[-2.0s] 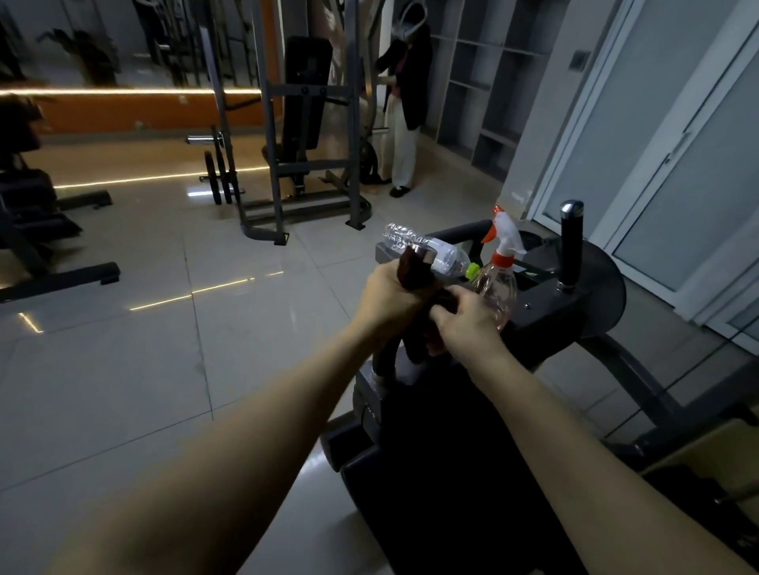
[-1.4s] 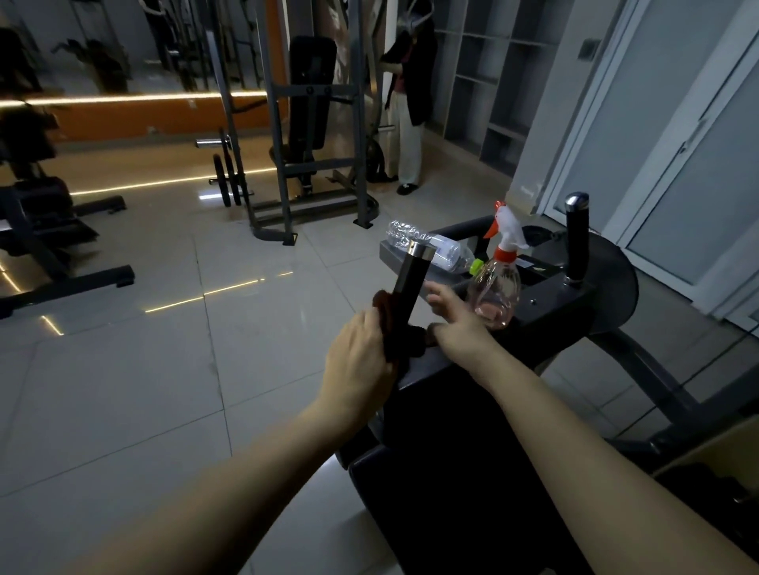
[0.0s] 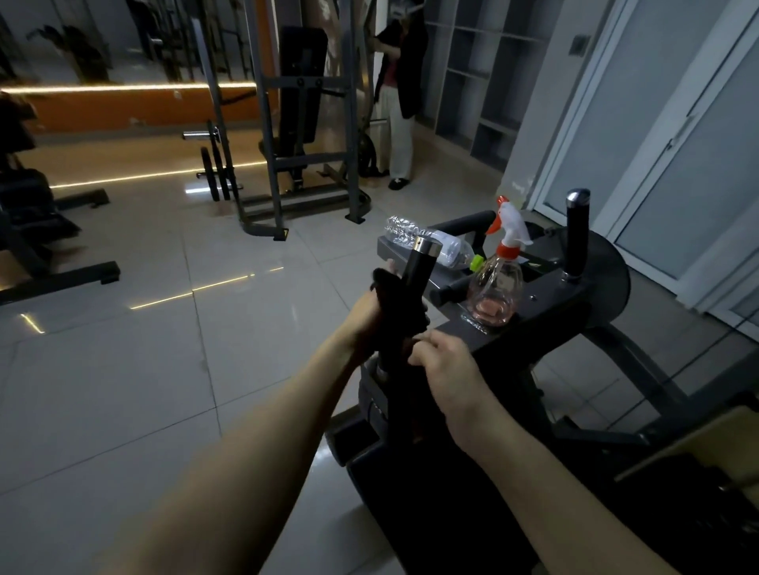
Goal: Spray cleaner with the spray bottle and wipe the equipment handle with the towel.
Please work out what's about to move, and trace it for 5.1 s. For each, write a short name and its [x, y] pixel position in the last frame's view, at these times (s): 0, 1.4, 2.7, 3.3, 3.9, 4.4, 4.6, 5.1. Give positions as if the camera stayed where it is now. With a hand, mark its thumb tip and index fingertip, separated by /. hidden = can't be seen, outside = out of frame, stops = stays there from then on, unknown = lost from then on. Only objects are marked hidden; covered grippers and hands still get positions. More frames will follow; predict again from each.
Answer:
dark brown towel: [400, 314] [397, 378] [380, 369] [403, 352] [401, 368] [288, 393] [309, 408] [439, 337]
left hand: [405, 274]/[419, 302] [377, 327]/[377, 347] [364, 395]/[366, 382] [421, 349]/[391, 323] [404, 348]/[384, 341] [297, 380]/[302, 381] [327, 402]/[331, 390] [351, 387]/[365, 379]
right hand: [411, 356]/[402, 356] [423, 399]/[410, 402] [410, 342]/[407, 326] [431, 371]/[418, 355] [429, 368]/[418, 365] [414, 376]/[407, 376] [333, 420]/[346, 385] [431, 355]/[446, 338]

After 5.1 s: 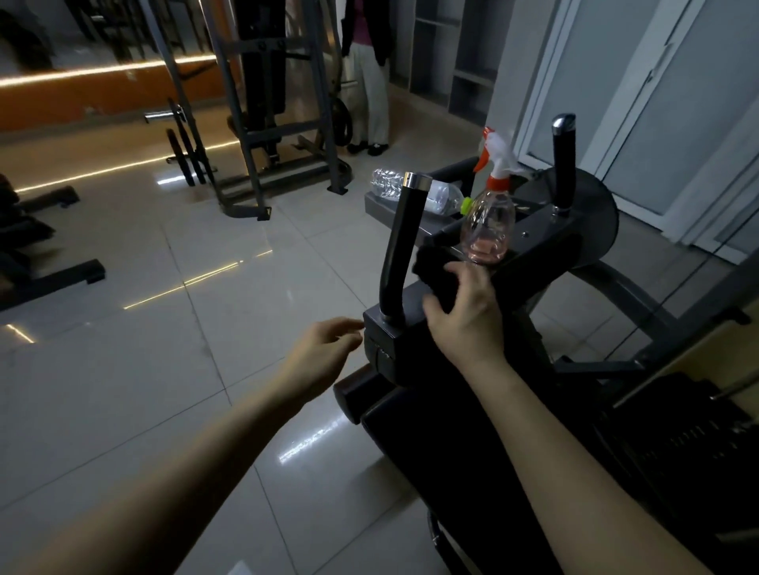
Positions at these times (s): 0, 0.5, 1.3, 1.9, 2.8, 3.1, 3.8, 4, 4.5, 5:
dark brown towel: [438, 275] [400, 325] [412, 320] [374, 344] [395, 365] [365, 315] [395, 254] [402, 282] [406, 253] [413, 233]
left hand: [357, 335]/[369, 326] [360, 339]/[377, 308] [356, 338]/[377, 311] [370, 338]/[370, 311] [395, 324]/[398, 321] [359, 271]/[372, 304] [401, 231]/[396, 234] [403, 272]/[387, 266] [371, 232]/[372, 243] [419, 219]/[415, 223]
right hand: [431, 294]/[444, 276] [394, 304]/[412, 298] [397, 315]/[410, 301] [387, 318]/[387, 321] [430, 323]/[420, 318] [398, 331]/[396, 319] [409, 235]/[411, 231] [413, 275]/[412, 278] [426, 211]/[427, 237] [431, 231]/[420, 229]

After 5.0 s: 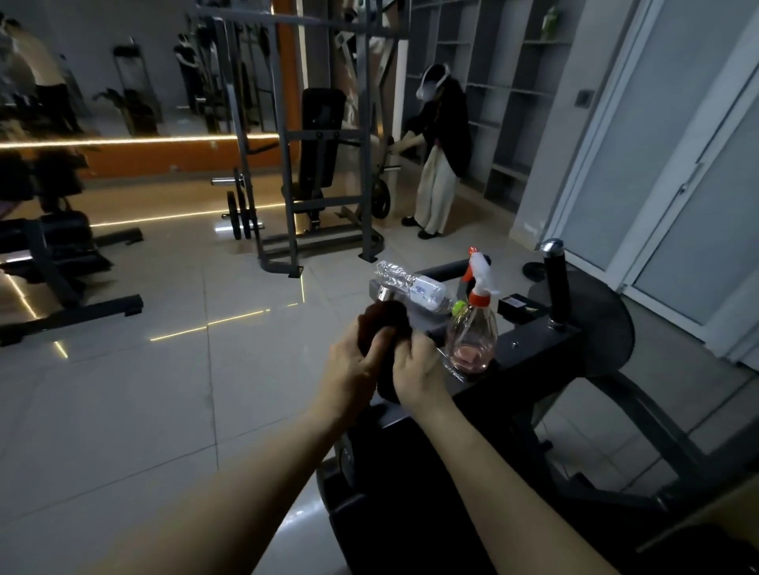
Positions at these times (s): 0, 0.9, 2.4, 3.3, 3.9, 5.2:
dark brown towel: [385, 338] [410, 305] [500, 327] [508, 353] [506, 353] [494, 332]
clear spray bottle with white and orange trigger: [473, 324] [473, 324] [560, 355] [594, 411] [668, 388] [571, 339]
left hand: [388, 328]/[390, 328] [406, 315]/[406, 279] [518, 339]/[496, 325] [518, 367]/[495, 349] [523, 363]/[519, 348] [501, 343]/[482, 333]
right hand: [403, 338]/[395, 333] [444, 308]/[503, 268] [560, 284]/[556, 280] [582, 351]/[583, 350] [630, 337]/[627, 339] [545, 290]/[542, 282]

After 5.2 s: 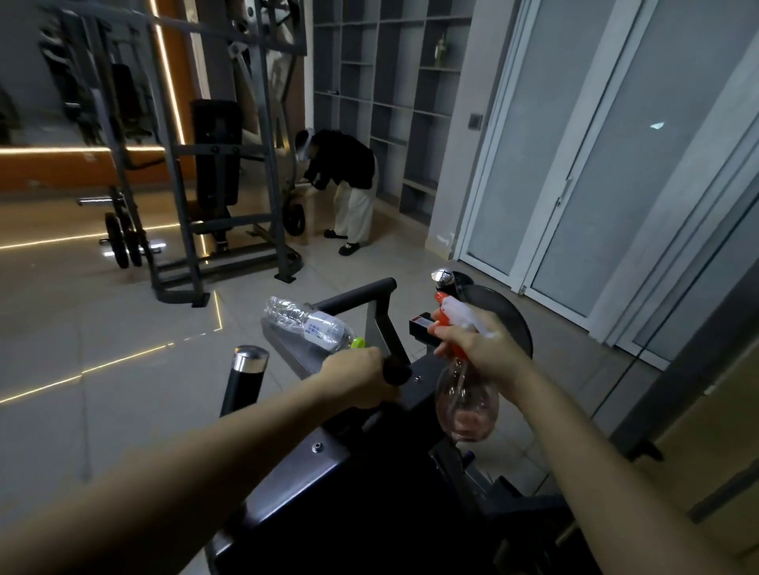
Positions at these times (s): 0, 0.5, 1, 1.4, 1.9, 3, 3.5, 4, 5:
dark brown towel: [393, 375] [314, 318] [332, 231] [460, 232] [497, 265] [484, 279] [466, 284] [470, 285] [451, 295]
clear spray bottle with white and orange trigger: [465, 379] [372, 369] stops
left hand: [400, 387]/[381, 376] [336, 284]/[319, 266] [345, 197]/[336, 166] [461, 194]/[458, 159] [422, 224]/[423, 222] [445, 240]/[443, 247] [457, 264]/[449, 271] [459, 269]/[454, 273] [415, 275]/[431, 288]
right hand: [436, 328]/[433, 319] [344, 312]/[363, 310] [410, 348]/[398, 312] [478, 248]/[473, 238] [559, 228]/[571, 221] [504, 226]/[501, 217] [481, 259]/[474, 242] [476, 265]/[470, 254] [433, 263]/[433, 254]

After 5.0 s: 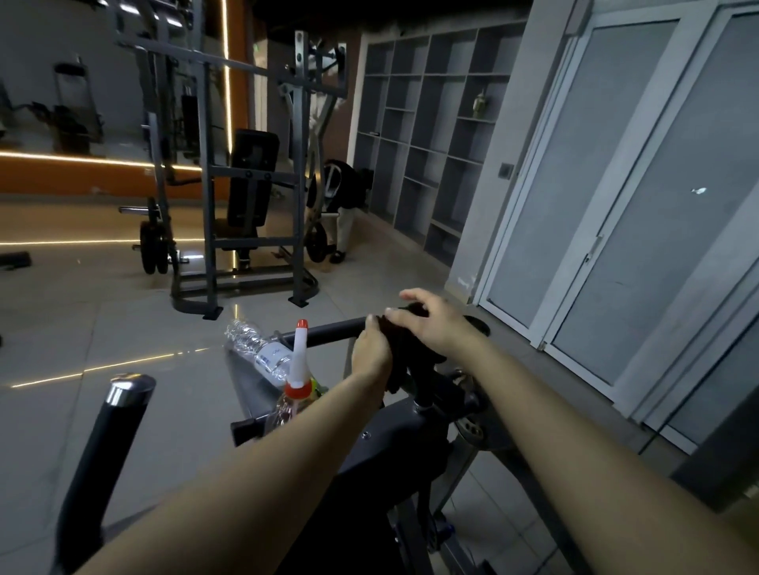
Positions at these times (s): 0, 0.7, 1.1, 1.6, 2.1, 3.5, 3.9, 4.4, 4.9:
dark brown towel: [409, 344] [377, 352] [372, 350] [394, 364] [388, 364] [425, 360] [408, 372] [419, 370] [398, 368]
left hand: [374, 316]/[393, 333] [403, 457]/[378, 410] [408, 445]/[378, 411] [409, 446]/[378, 410] [407, 446]/[378, 413] [410, 445]/[381, 412] [411, 444]/[382, 407] [413, 445]/[382, 413] [410, 443]/[379, 412]
right hand: [387, 306]/[396, 295] [372, 323]/[382, 320] [392, 314]/[397, 324] [381, 341]/[387, 327] [394, 316]/[395, 325] [403, 345]/[410, 314] [384, 340]/[389, 335] [400, 359]/[393, 347] [395, 337]/[407, 329]

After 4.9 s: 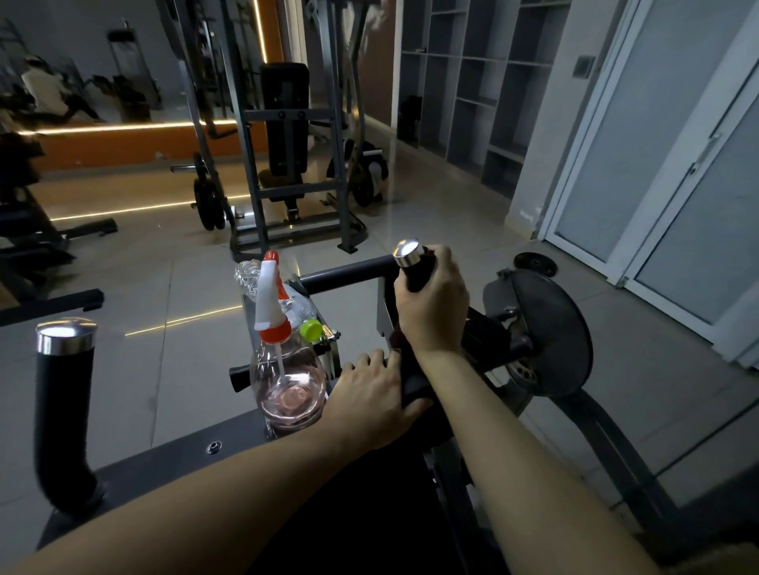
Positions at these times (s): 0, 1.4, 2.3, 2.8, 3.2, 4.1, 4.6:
dark brown towel: [409, 308] [444, 337] [448, 332] [441, 260] [453, 324] [411, 311] [406, 294]
right hand: [405, 271]/[419, 261] [460, 266]/[453, 291] [465, 291]/[452, 307] [466, 221]/[436, 230] [457, 286]/[453, 314] [385, 264]/[401, 238] [403, 224]/[409, 239]

